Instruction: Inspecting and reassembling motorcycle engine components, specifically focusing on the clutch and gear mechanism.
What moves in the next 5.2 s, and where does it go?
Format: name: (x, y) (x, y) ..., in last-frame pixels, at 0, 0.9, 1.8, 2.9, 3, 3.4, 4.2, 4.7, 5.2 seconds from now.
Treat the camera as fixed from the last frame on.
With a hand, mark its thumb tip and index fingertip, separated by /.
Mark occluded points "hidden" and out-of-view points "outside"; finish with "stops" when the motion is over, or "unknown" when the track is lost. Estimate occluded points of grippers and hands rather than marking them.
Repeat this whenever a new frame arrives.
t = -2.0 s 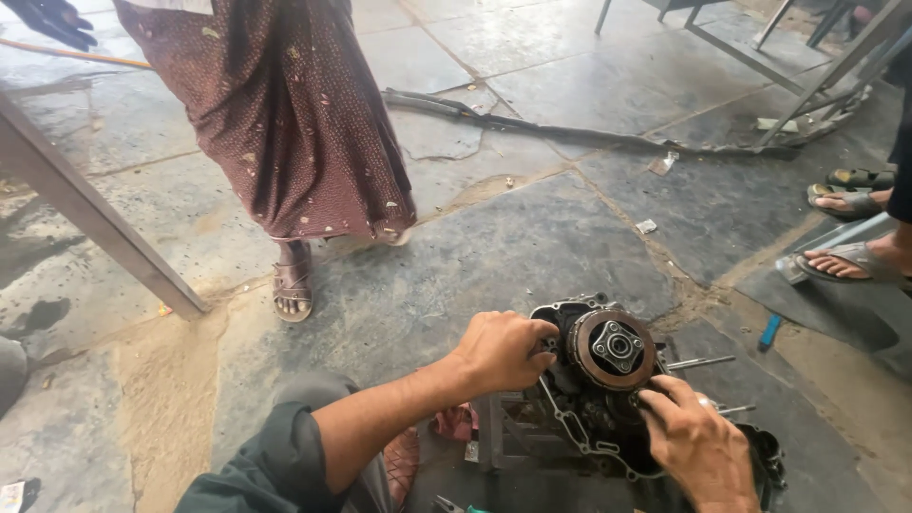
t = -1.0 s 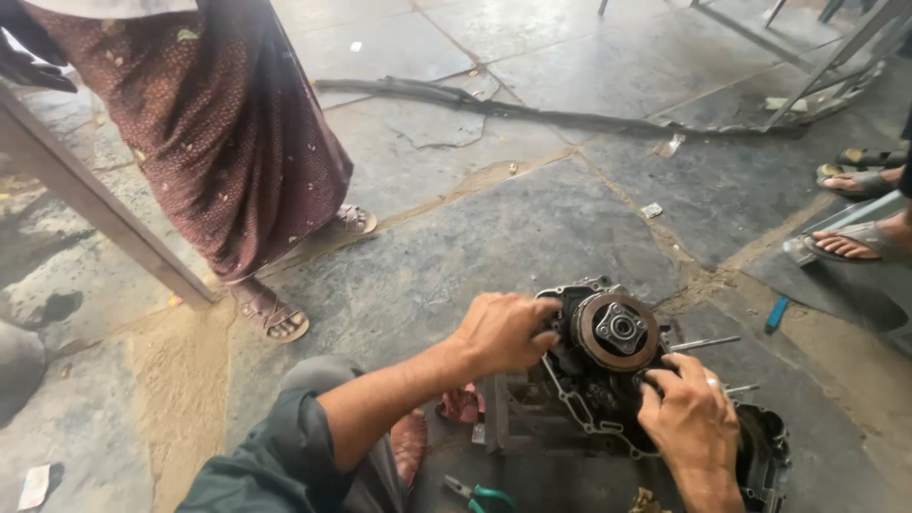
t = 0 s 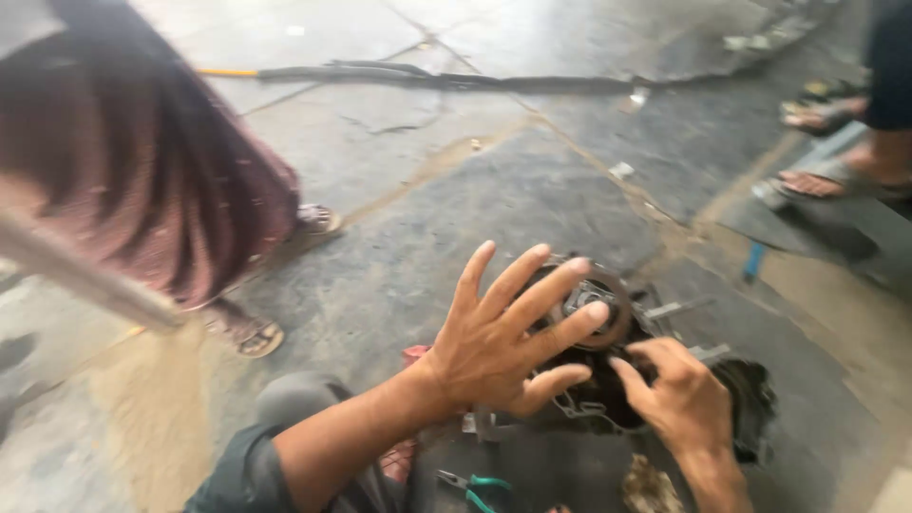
left hand: (586, 367)/(577, 275) (515, 330)/(510, 295) (464, 304)/(456, 254) (464, 304)/(453, 257) (476, 279)/(444, 221) (368, 210)/(292, 198) (440, 331)/(443, 282) (428, 329)/(431, 280) (427, 329)/(427, 280)
right hand: (617, 363)/(632, 349) (628, 368)/(632, 350) (626, 366)/(631, 348) (624, 374)/(630, 352) (622, 368)/(631, 350) (625, 370)/(623, 346) (636, 379)/(641, 359) (636, 368)/(637, 340) (630, 371)/(633, 345)

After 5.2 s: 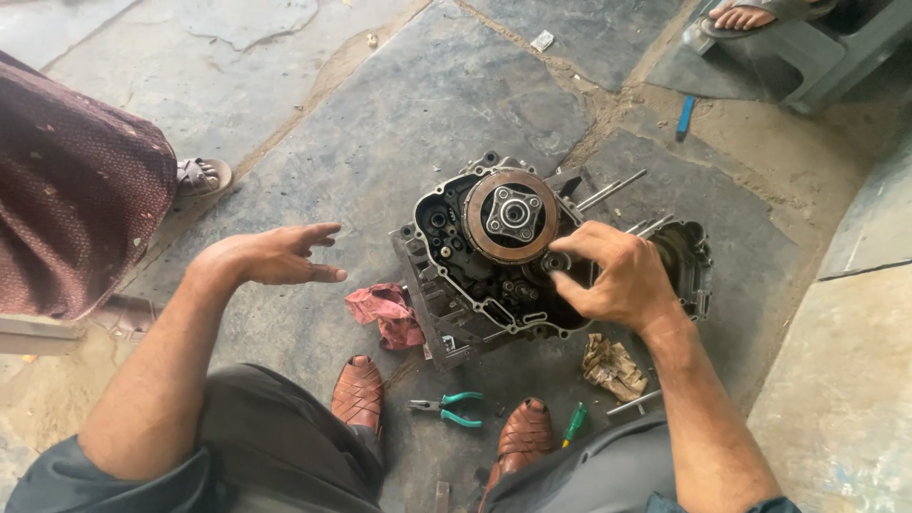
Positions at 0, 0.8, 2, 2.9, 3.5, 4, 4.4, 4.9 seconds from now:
round clutch assembly with brown ring: (512, 215) (512, 215) (512, 215) (496, 222) (496, 217) (491, 212) (492, 205) (513, 212)
left hand: (343, 278)/(334, 223) (342, 276)/(332, 223) (512, 294)/(538, 246) (509, 292)/(538, 254) (511, 291)/(539, 255) (502, 294)/(534, 250) (502, 293)/(533, 248) (525, 292)/(550, 257)
right hand: (558, 273)/(557, 246) (552, 279)/(555, 248) (556, 274)/(553, 230) (552, 266)/(553, 231) (555, 265)/(556, 233) (544, 271)/(548, 238) (539, 262)/(542, 234) (568, 261)/(572, 226)

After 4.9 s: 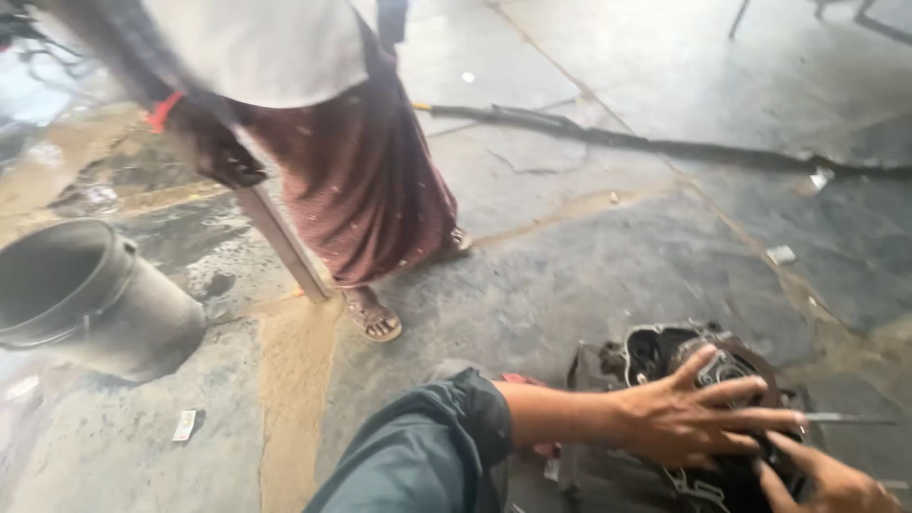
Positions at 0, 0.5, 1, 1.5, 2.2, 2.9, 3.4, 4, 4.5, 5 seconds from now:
round clutch assembly with brown ring: (727, 382) (691, 364) (716, 371) (715, 374) (714, 373) (757, 378) (757, 378) (757, 378) (730, 382) (719, 384)
small crankshaft drive gear: (747, 435) (745, 433) (745, 432) (740, 436) (741, 435) (736, 451) (742, 444) (741, 440) (755, 449) (749, 448)
left hand: (708, 464)/(751, 445) (723, 349)/(729, 291) (662, 373)/(671, 344) (664, 374)/(670, 350) (669, 388)/(677, 360) (774, 455)/(764, 346) (399, 483)/(392, 396) outside/(818, 438) (695, 453)/(734, 424) (671, 454)/(719, 425)
right hand: (757, 464)/(775, 430) (732, 428)/(794, 396) (751, 456)/(755, 437) (746, 458)/(755, 437) (747, 455)/(755, 435) (745, 462)/(755, 443) (751, 457)/(757, 441) (751, 456)/(756, 442) (761, 449)/(766, 445) (753, 458)/(760, 448)

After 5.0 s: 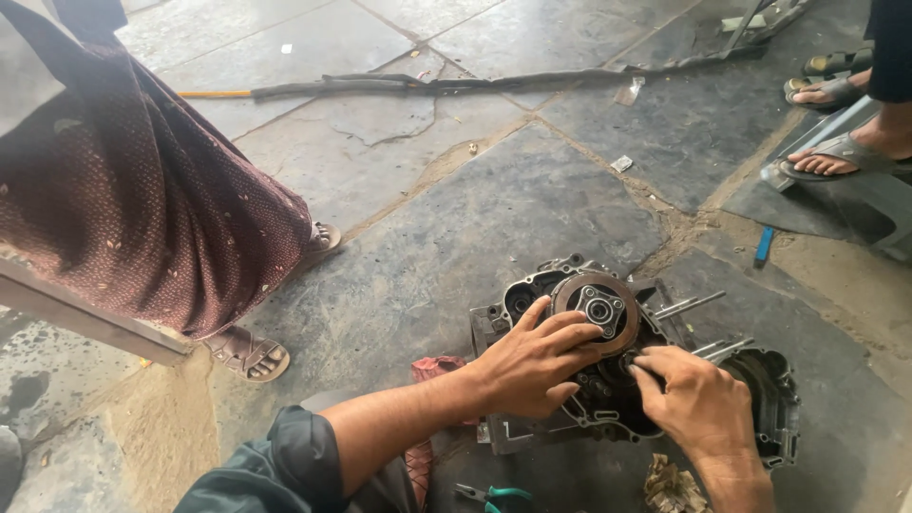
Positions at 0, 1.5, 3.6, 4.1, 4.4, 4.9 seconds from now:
right hand: (636, 370)/(639, 358) (622, 361)/(629, 354) (615, 362)/(623, 342) (605, 366)/(617, 355) (611, 367)/(622, 354) (615, 373)/(625, 354)

